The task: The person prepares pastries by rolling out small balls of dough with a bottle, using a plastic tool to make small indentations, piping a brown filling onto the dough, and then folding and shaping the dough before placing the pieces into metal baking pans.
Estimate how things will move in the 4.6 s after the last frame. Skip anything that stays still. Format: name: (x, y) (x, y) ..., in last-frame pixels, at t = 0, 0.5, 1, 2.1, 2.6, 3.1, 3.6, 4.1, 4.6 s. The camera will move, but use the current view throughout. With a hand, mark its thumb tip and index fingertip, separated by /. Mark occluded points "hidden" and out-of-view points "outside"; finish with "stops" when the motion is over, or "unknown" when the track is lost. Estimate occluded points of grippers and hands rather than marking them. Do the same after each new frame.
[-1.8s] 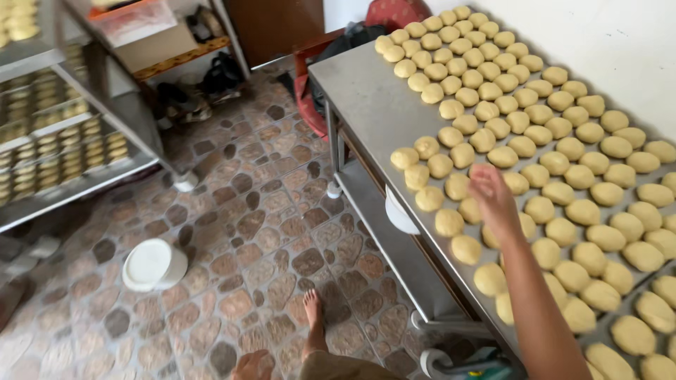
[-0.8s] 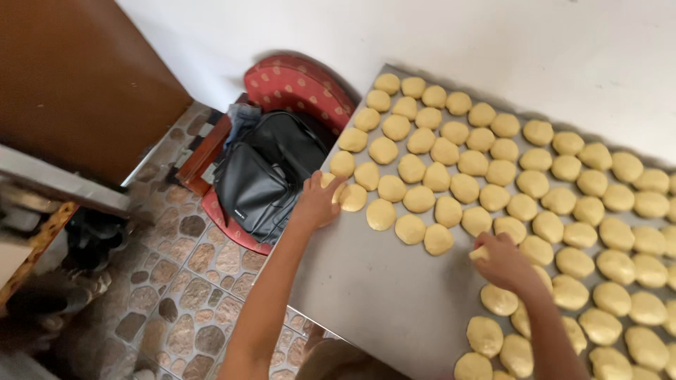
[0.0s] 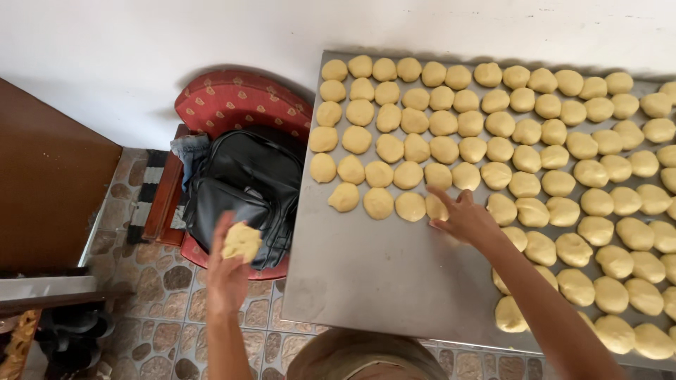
yellow dough piece: (344, 196) (348, 197) hidden outside outside outside stops
yellow dough piece: (437, 207) (499, 232) outside outside outside outside stops
yellow dough piece: (242, 243) hidden hidden outside outside outside outside outside outside
yellow dough piece: (660, 367) outside outside outside outside outside outside outside outside
left hand: (251, 251)/(227, 216) (351, 219)/(360, 187) (441, 197)/(434, 171) outside outside outside outside outside outside
right hand: (429, 222)/(430, 187) (488, 240)/(500, 224) outside outside outside outside outside outside outside

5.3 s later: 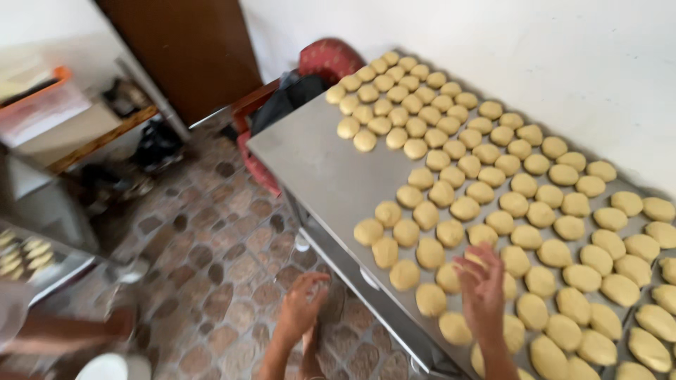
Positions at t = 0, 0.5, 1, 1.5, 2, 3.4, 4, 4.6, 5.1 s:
yellow dough piece: (348, 128) (353, 120) (343, 135) outside outside hidden hidden hidden hidden
yellow dough piece: (364, 140) (364, 140) (380, 158) outside outside hidden hidden hidden hidden
left hand: (325, 288)/(329, 277) (361, 150)/(369, 138) (342, 153)/(346, 148) unknown
right hand: (465, 272)/(483, 255) (368, 165)/(375, 153) (378, 167)/(386, 161) outside outside unknown

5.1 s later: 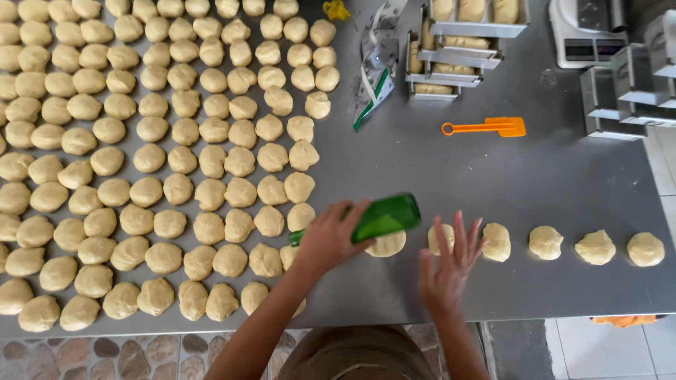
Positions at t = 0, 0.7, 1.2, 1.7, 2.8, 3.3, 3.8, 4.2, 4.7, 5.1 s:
green glass bottle: (364, 223) (369, 203) (382, 293) (387, 231) (432, 282) (435, 263) (469, 202) (472, 193) (495, 300) (514, 245)
yellow dough piece: (387, 243) (380, 207) (385, 218) stops
yellow dough piece: (440, 239) (440, 239) (440, 239) (436, 239) (437, 225) stops
yellow dough piece: (495, 242) (495, 242) (495, 242) (495, 242) (495, 242) (493, 239) (493, 231) (488, 209) (498, 225) (498, 225)
left hand: (374, 240)/(364, 198) (376, 226)/(363, 190) (392, 305)/(389, 270) (395, 251)/(378, 213) (433, 300)/(428, 259) (439, 281)/(427, 242) (474, 224)/(472, 188) (477, 211)/(465, 178) (482, 318)/(487, 279) (511, 267)/(496, 229)
right hand: (401, 249)/(413, 219) (386, 161)/(391, 154) (422, 289)/(421, 260) (409, 269)/(425, 234) (461, 286)/(463, 257) (461, 265)/(478, 233) (495, 175)/(484, 169) (484, 151)/(480, 142) (534, 289)/(534, 263) (519, 274)/(533, 238)

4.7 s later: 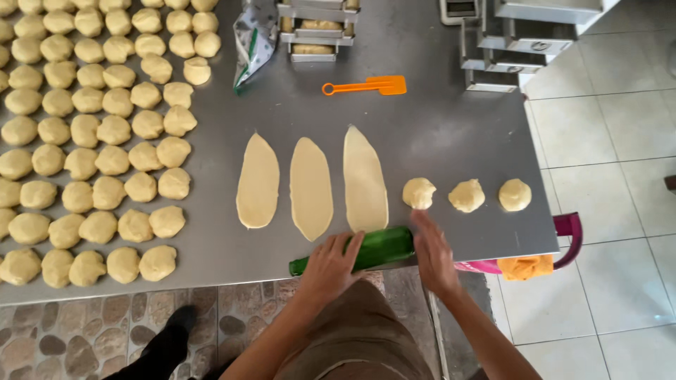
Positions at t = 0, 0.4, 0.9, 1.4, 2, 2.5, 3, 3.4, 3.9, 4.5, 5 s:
green glass bottle: (361, 251) (367, 194) (382, 138) (400, 203) (412, 235) (451, 176) (440, 164) (459, 246) (466, 205) (478, 130) (504, 227)
yellow dough piece: (418, 193) (419, 195) (408, 175) (407, 168) (408, 175) stops
yellow dough piece: (466, 195) (466, 195) (466, 195) (466, 195) (466, 191) (470, 188) (456, 170) (462, 183) stops
yellow dough piece: (514, 195) (514, 195) (514, 195) (514, 195) (514, 195) (514, 195) (514, 195) (514, 195) (513, 199) (494, 176) (506, 176)
left hand: (364, 273)/(362, 233) (377, 218)/(358, 180) (395, 150)/(383, 118) (411, 220)/(398, 187) (414, 252)/(408, 216) (459, 187)/(455, 155) (453, 181)/(435, 151) (456, 264)/(458, 227) (468, 225)/(458, 189) (489, 144)/(485, 112) (505, 245)/(495, 210)
right hand: (407, 240)/(407, 215) (395, 227)/(409, 192) (404, 95)/(398, 98) (424, 188)/(422, 168) (446, 215)/(457, 186) (480, 150)/(471, 139) (452, 126)/(452, 119) (493, 256)/(495, 227) (486, 227)/(501, 192) (492, 90)/(489, 102) (530, 220)/(527, 197)

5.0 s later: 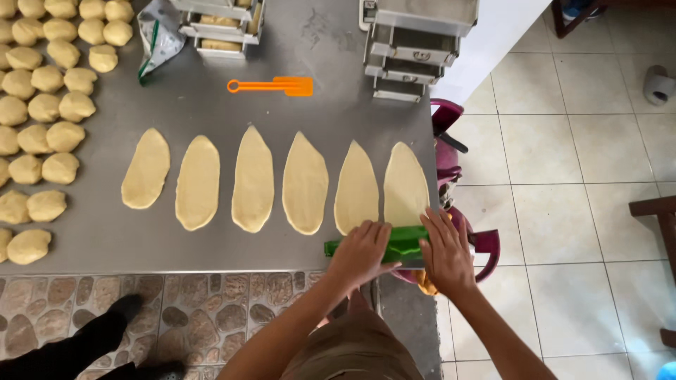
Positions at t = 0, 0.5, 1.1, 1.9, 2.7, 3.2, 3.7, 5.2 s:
green glass bottle: (391, 244) (361, 207) (325, 18) (291, 8) stops
orange plastic spatula: (271, 85) (271, 85) (277, 98) (114, 193) (134, 205) (163, 205) (190, 199) (265, 199)
left hand: (396, 261)/(389, 226) (331, 174)/(328, 160) (305, 109)/(313, 98) (129, 149)/(130, 157) (166, 146)/(170, 148) (201, 151)/(204, 154) (229, 143)/(228, 144) (296, 153)/(302, 159)
right hand: (419, 238)/(421, 215) (372, 209)/(381, 175) (304, 44)/(336, 32) (360, 187)/(385, 174) unknown

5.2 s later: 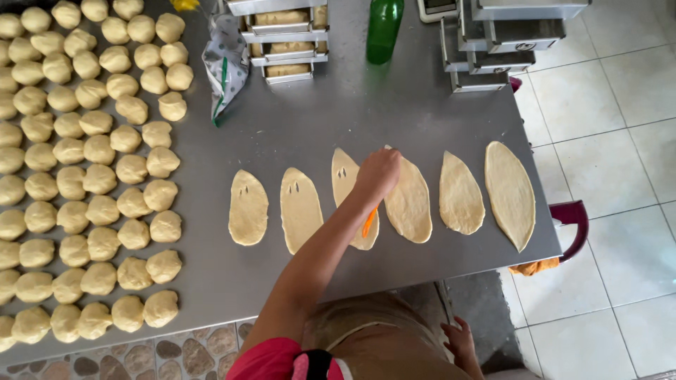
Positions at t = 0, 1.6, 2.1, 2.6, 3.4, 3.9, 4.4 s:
orange plastic spatula: (371, 218) (461, 199) (411, 154) (360, 107) (341, 106) stops
left hand: (383, 165)/(390, 170) (484, 158)/(482, 160) (496, 149)/(495, 152) (398, 102)/(399, 100) (266, 194)/(270, 185) (221, 233)/(223, 224) (220, 235)/(222, 225)

